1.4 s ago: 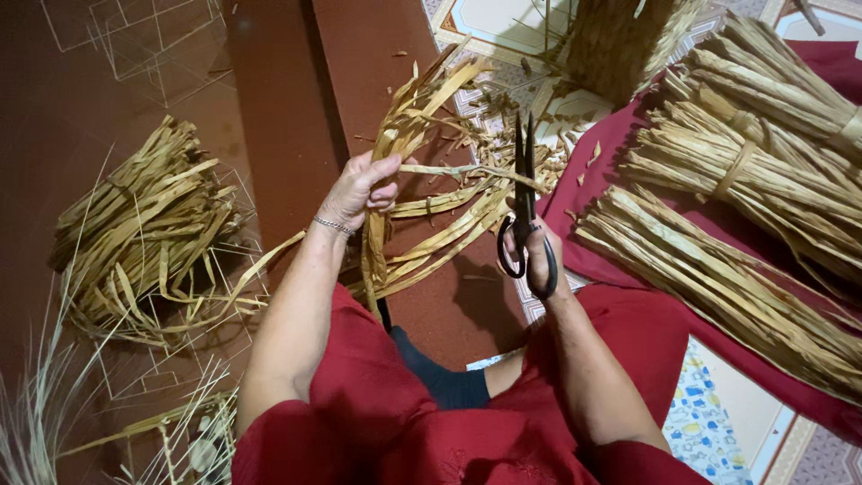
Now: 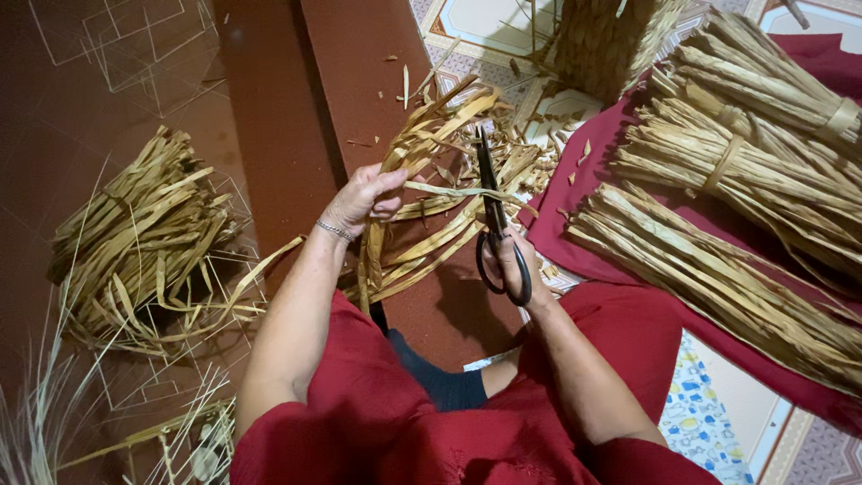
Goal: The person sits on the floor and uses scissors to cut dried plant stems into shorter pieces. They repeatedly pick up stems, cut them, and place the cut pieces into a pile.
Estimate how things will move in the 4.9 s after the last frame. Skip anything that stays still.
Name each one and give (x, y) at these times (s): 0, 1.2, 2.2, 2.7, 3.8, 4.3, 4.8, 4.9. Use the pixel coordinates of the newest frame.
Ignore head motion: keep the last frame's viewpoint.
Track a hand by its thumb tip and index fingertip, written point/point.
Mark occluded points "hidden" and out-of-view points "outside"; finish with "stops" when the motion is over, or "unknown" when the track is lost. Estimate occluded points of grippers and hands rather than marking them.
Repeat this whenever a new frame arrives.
large black scissors: (494, 220) (502, 217) (531, 209) (496, 224) (513, 228) (538, 214) stops
bunch of long dried stems: (385, 186) (386, 192) (387, 196) (364, 187) (373, 196) (387, 205) stops
left hand: (403, 172)/(418, 183) (413, 185)/(419, 197) (415, 190)/(421, 191) (376, 171)/(372, 181) (389, 184)/(389, 191) (408, 207)/(409, 212) (402, 205)/(391, 212) (400, 203)/(391, 211)
right hand: (505, 240)/(480, 220) (492, 243)/(495, 209) (522, 225)/(516, 204) (512, 240)/(485, 232) (531, 230)/(494, 236) (537, 232)/(522, 204) (531, 236)/(520, 204) (530, 235)/(520, 202)

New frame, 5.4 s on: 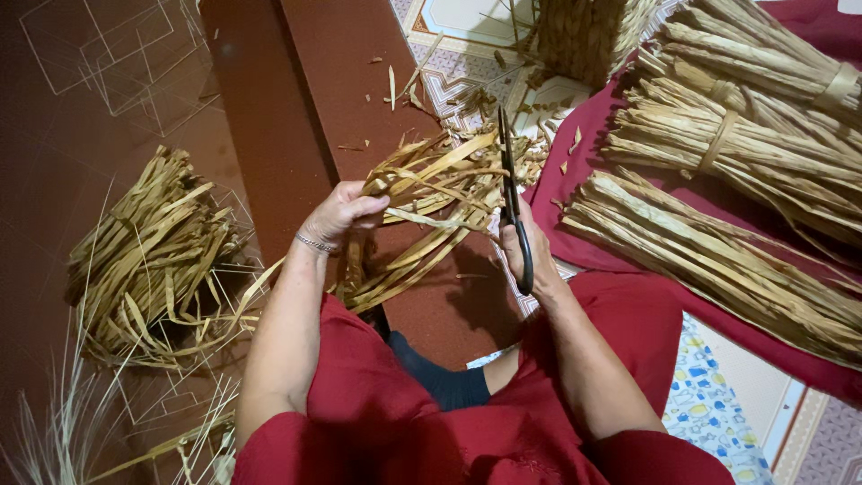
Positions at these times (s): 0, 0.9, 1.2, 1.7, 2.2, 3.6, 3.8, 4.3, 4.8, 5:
large black scissors: (513, 202) (511, 203) (520, 203) (521, 197) (502, 216) (495, 217) (501, 218) (515, 206) (585, 181) (530, 199)
bunch of long dried stems: (369, 201) (370, 198) (368, 198) (363, 195) (355, 194) (358, 188) (358, 187) (364, 194) (337, 189) (349, 185)
left hand: (384, 200)/(376, 209) (388, 194)/(380, 205) (387, 197)/(379, 207) (379, 195)/(387, 196) (372, 180)/(371, 190) (369, 172)/(363, 187) (375, 174)/(369, 187) (381, 189)/(380, 198) (353, 178)/(355, 183) (361, 171)/(354, 183)
right hand: (506, 226)/(514, 189) (508, 230)/(506, 187) (519, 224)/(506, 202) (521, 210)/(509, 208) (515, 227)/(486, 211) (500, 222)/(481, 227) (492, 235)/(495, 216) (517, 223)/(502, 200) (593, 185)/(553, 186) (539, 203)/(514, 189)

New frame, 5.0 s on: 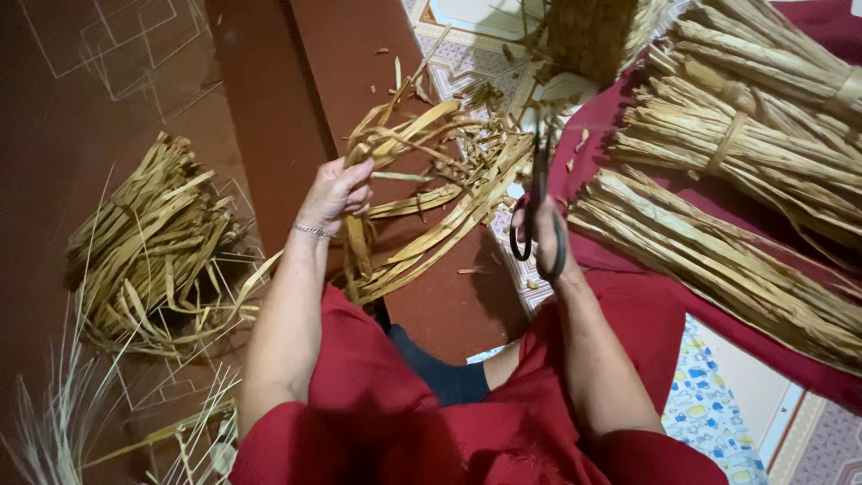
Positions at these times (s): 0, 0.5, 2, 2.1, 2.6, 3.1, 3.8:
large black scissors: (539, 197) (506, 207) (489, 214) (487, 212) (504, 203) (521, 192) (535, 192)
bunch of long dried stems: (356, 178) (362, 184) (313, 190) (310, 192) (287, 211) (272, 200) (271, 189)
left hand: (368, 165)/(360, 176) (383, 169)/(372, 184) (320, 186)/(316, 197) (317, 187)/(314, 198) (288, 202)/(284, 216) (273, 196)/(276, 209) (274, 182)/(278, 195)
right hand: (549, 202)/(523, 185) (499, 230)/(502, 197) (516, 206)/(471, 213) (515, 203)/(466, 211) (527, 197)/(485, 191) (521, 203)/(514, 180) (539, 196)/(519, 191)

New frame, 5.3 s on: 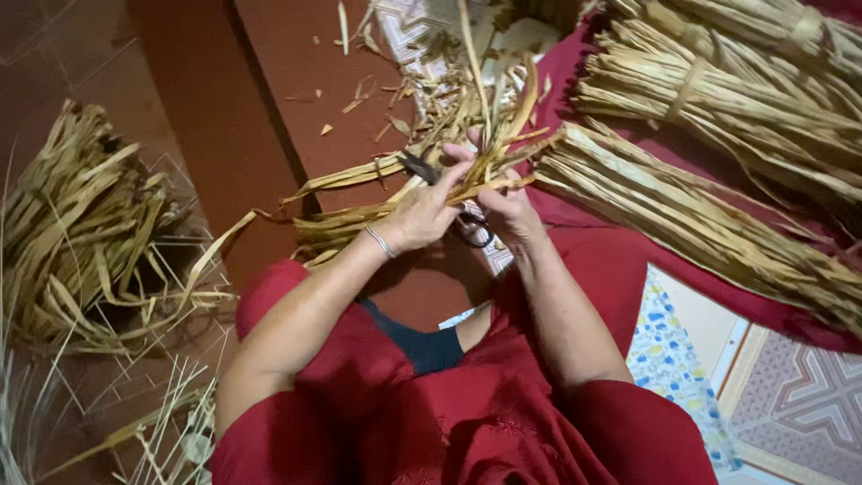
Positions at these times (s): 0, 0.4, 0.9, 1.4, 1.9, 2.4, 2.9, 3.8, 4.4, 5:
bunch of long dried stems: (465, 182) (485, 188) (501, 208) (568, 188) (717, 215) (717, 225) (745, 236) (733, 234) stops
left hand: (455, 206)/(466, 165) (472, 225)/(463, 177) (416, 243)/(426, 208) (441, 181)/(462, 157) (607, 126)/(617, 125) (616, 180)/(644, 138) (623, 193)/(653, 142) (643, 187)/(651, 144) (524, 160)/(523, 158) (572, 108)/(563, 82)
right hand: (484, 191)/(472, 136) (508, 158)/(504, 145) (572, 149)/(559, 133) (785, 167)/(761, 138) outside outside outside (636, 204)/(675, 152) (636, 200)/(669, 157) (627, 212)/(667, 163)

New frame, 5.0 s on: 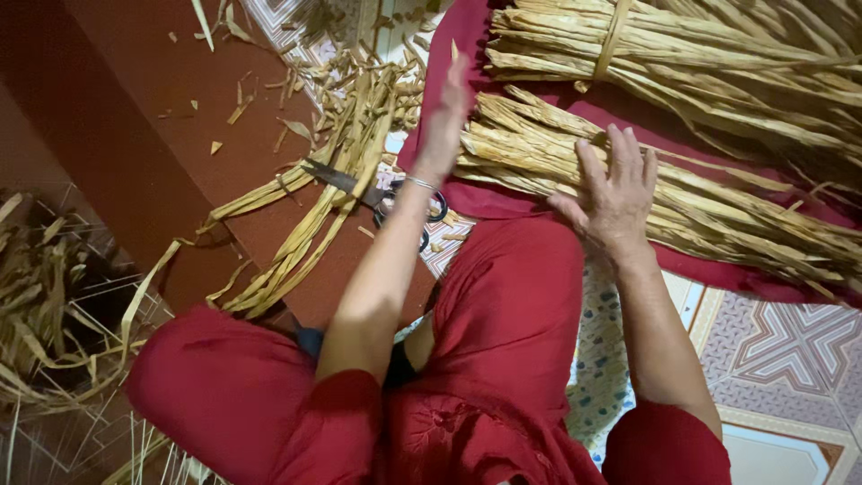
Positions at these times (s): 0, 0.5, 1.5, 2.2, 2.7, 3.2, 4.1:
large black scissors: (373, 197) (373, 197) (366, 199) (390, 163) (401, 159) (400, 160) (359, 195)
loose handful of dried stems: (327, 191) (327, 191) (328, 191) (338, 167) (300, 177) (338, 179) (326, 181)
left hand: (466, 96)/(461, 58) (498, 119)/(484, 74) (256, 178)/(258, 186) (290, 177)/(287, 159) (252, 145)/(245, 148) (320, 182)/(314, 179) (313, 133)/(323, 140)
right hand: (548, 199)/(582, 143) (545, 198)/(585, 139) (403, 210)/(401, 196) (391, 179)/(394, 178) (393, 160)/(398, 170) (392, 167)/(397, 168) (367, 207)/(362, 185)

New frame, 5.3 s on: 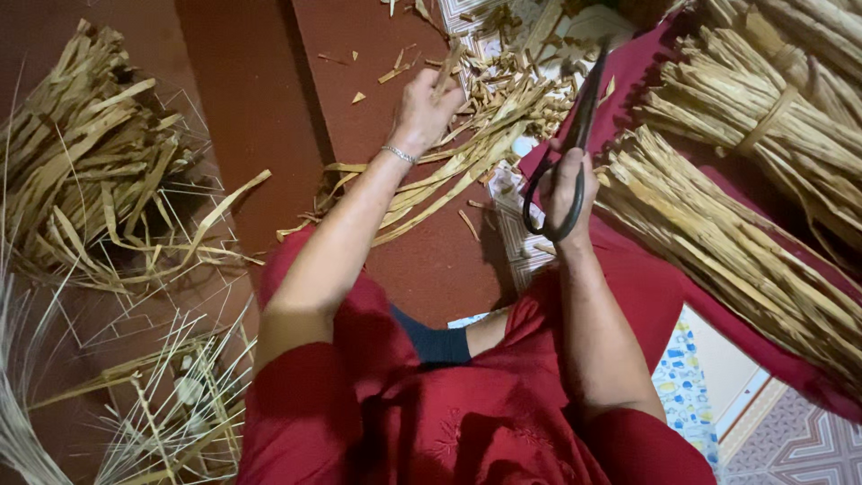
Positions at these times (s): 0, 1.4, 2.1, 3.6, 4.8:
large black scissors: (572, 151) (512, 164) (557, 149) (516, 164) (586, 150)
left hand: (460, 92)/(453, 96) (481, 116)/(474, 121) (456, 120)/(450, 100) (478, 110)/(474, 113) (472, 109)/(462, 94)
right hand: (574, 151)/(550, 151) (511, 176)/(500, 163) (563, 151)/(537, 149) (509, 177)/(512, 157) (602, 146)/(564, 142)

